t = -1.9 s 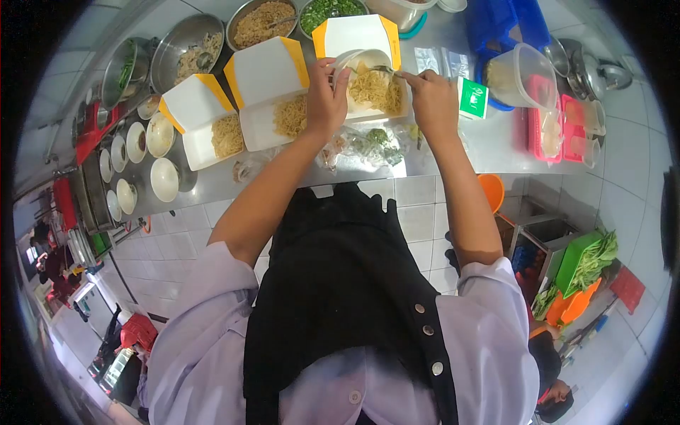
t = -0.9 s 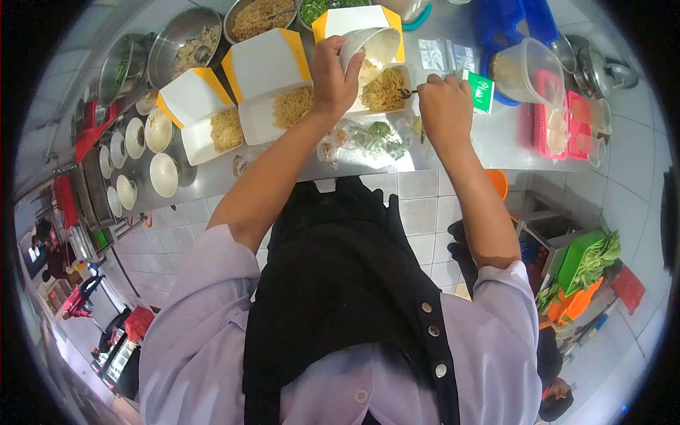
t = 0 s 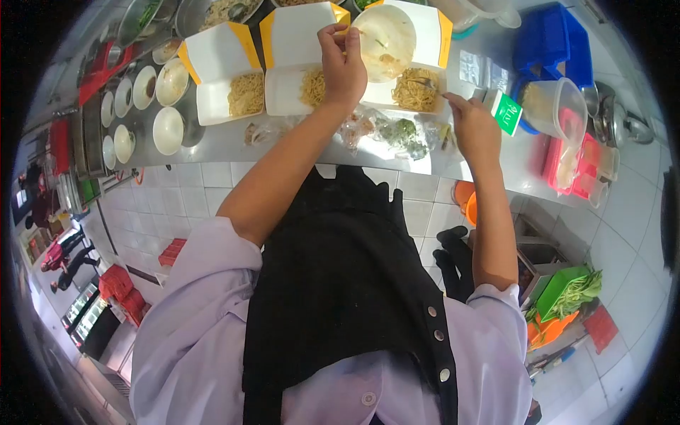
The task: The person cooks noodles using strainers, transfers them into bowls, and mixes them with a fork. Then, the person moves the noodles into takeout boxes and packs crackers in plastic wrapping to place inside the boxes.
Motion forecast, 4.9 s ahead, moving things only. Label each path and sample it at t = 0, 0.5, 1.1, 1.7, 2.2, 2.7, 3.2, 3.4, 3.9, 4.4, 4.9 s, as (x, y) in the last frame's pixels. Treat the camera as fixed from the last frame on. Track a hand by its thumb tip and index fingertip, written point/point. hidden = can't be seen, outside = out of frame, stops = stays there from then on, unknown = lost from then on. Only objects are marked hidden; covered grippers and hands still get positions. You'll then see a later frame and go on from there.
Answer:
white bowl: (384, 41) (375, 49) (371, 50) (371, 51) (370, 51) (323, 65) (152, 149) (129, 170) (141, 143) stops
metal fork: (435, 89) (435, 98) (425, 104) (421, 100) (421, 91) (346, 64) (168, 126) (141, 148) (151, 119) (165, 71) (164, 54)
left hand: (354, 32)/(344, 29) (341, 39)/(336, 39) (336, 40)/(331, 42) (338, 40)/(331, 43) (334, 39)/(331, 44) (271, 56)/(282, 62) (124, 164)/(141, 150) (115, 181)/(126, 175) (131, 156)/(139, 152) (163, 192)/(171, 191) (161, 211)/(170, 210)
right hand: (458, 107)/(450, 98) (445, 108)/(447, 107) (437, 110)/(440, 110) (433, 107)/(435, 107) (441, 109)/(436, 100) (381, 85)/(356, 67) (163, 131)/(153, 129) (133, 155)/(133, 151) (141, 132)/(145, 128) (146, 77)/(148, 74) (149, 155)/(157, 150)

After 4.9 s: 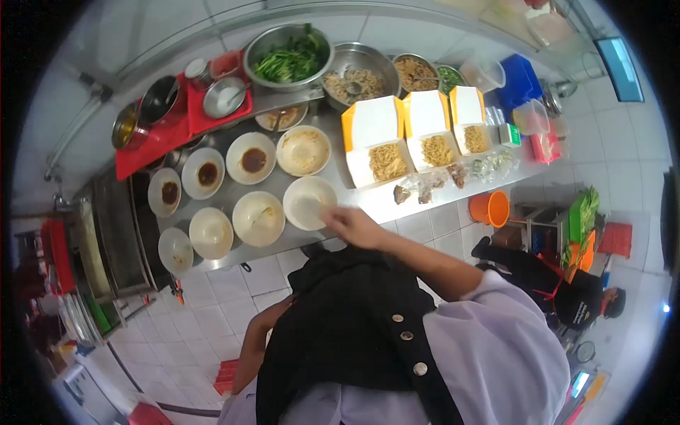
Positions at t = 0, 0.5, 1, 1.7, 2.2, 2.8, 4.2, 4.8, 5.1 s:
small clear bag of brown topping: (402, 193) (402, 193) (419, 190) (423, 194) (402, 192) (421, 188) stops
thin translucent plastic sheet: hidden hidden hidden hidden hidden (546, 145) (545, 134) (550, 158) (549, 175)
left hand: (299, 304)/(301, 302) (368, 135)/(358, 142) (429, 195)/(422, 179) (428, 197)/(423, 197) (409, 191)/(404, 183) (498, 206)/(497, 198) (556, 150)/(552, 149) (542, 133)/(539, 129) (546, 135)/(540, 129)
right hand: (328, 221)/(325, 218) (423, 242)/(425, 245) (442, 199)/(446, 197) (438, 199)/(439, 180) (503, 176)/(500, 178) (552, 156)/(555, 156) (555, 127)/(553, 128) (559, 159)/(556, 157) (556, 173)/(555, 172)

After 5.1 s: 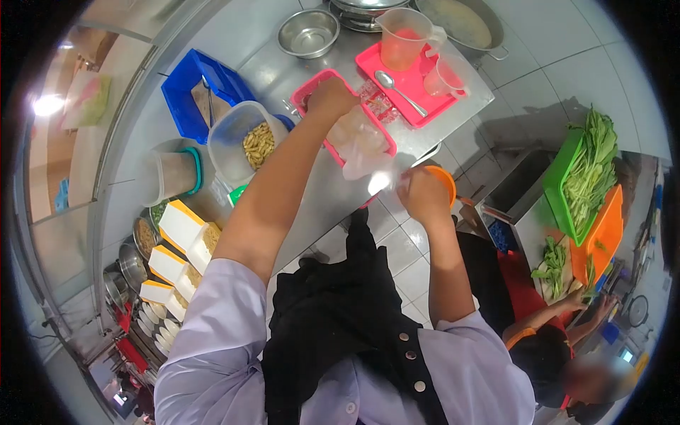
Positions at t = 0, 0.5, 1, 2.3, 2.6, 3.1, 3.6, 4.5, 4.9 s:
thin translucent plastic sheet: (396, 189) (391, 193) (405, 157) hidden hidden hidden hidden hidden hidden
left hand: (356, 102)/(341, 96) (351, 104)/(339, 97) (350, 101)/(344, 97) (327, 96)/(329, 100) (328, 98)/(332, 102) (338, 100)/(325, 88) (333, 97)/(334, 94) stops
right hand: (401, 187)/(408, 178) (396, 185)/(408, 179) (407, 140)/(413, 143) (328, 108)/(334, 101) (337, 99)/(339, 100) (347, 96)/(346, 101) (346, 98)/(348, 96) (348, 100)/(347, 96) (343, 104)/(344, 99)

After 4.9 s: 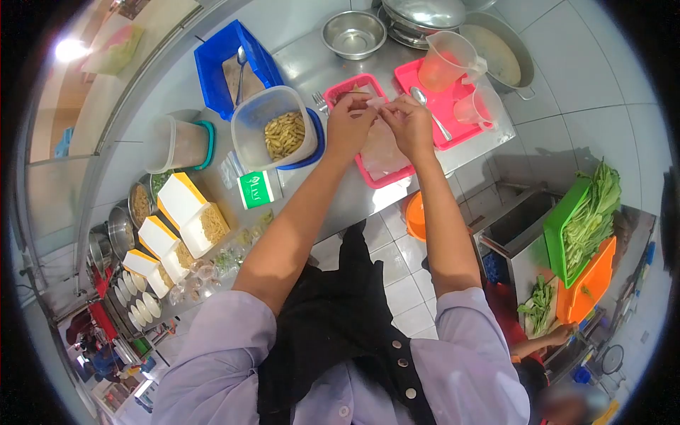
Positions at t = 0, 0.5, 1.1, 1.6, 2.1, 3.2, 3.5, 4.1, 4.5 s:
thin translucent plastic sheet: (381, 140) (377, 143) (380, 140) (378, 105) (119, 289) (122, 317) (138, 301) (138, 299) (146, 291)
left hand: (373, 105)/(372, 100) (371, 104)/(374, 104) (364, 114)/(368, 105) (354, 100)/(360, 91) (200, 236)/(193, 233) (128, 302)/(127, 307) (142, 292)/(142, 294) (138, 293)/(135, 293) (162, 276)/(159, 274)
right hand: (381, 112)/(383, 107) (384, 111)/(381, 112) (395, 104)/(390, 104) (439, 66)/(432, 65) (193, 216)/(177, 189) (139, 298)/(141, 293) (151, 275)/(157, 277) (155, 267)/(165, 266) (155, 270)/(165, 269)

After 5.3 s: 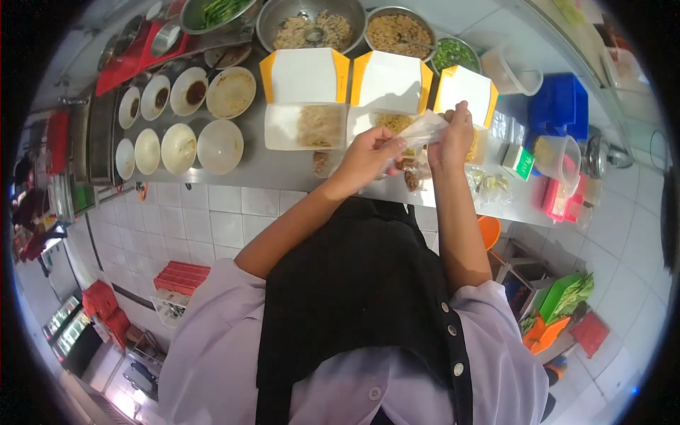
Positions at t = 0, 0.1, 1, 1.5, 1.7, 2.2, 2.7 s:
thin translucent plastic sheet: (421, 132) (425, 139) (405, 143) (399, 151) (397, 138) (390, 133) (388, 132)
left hand: (403, 147)/(402, 146) (399, 142)/(398, 143) (386, 140)/(383, 127) (395, 136)/(387, 134) (381, 122)/(374, 125) (364, 115)/(354, 112) (418, 151)/(384, 124)
right hand: (465, 103)/(452, 109) (478, 111)/(466, 116) (413, 141)/(414, 134) (415, 152)/(418, 148) (432, 145)/(433, 143) (431, 132)/(436, 136) (428, 133)/(433, 139)

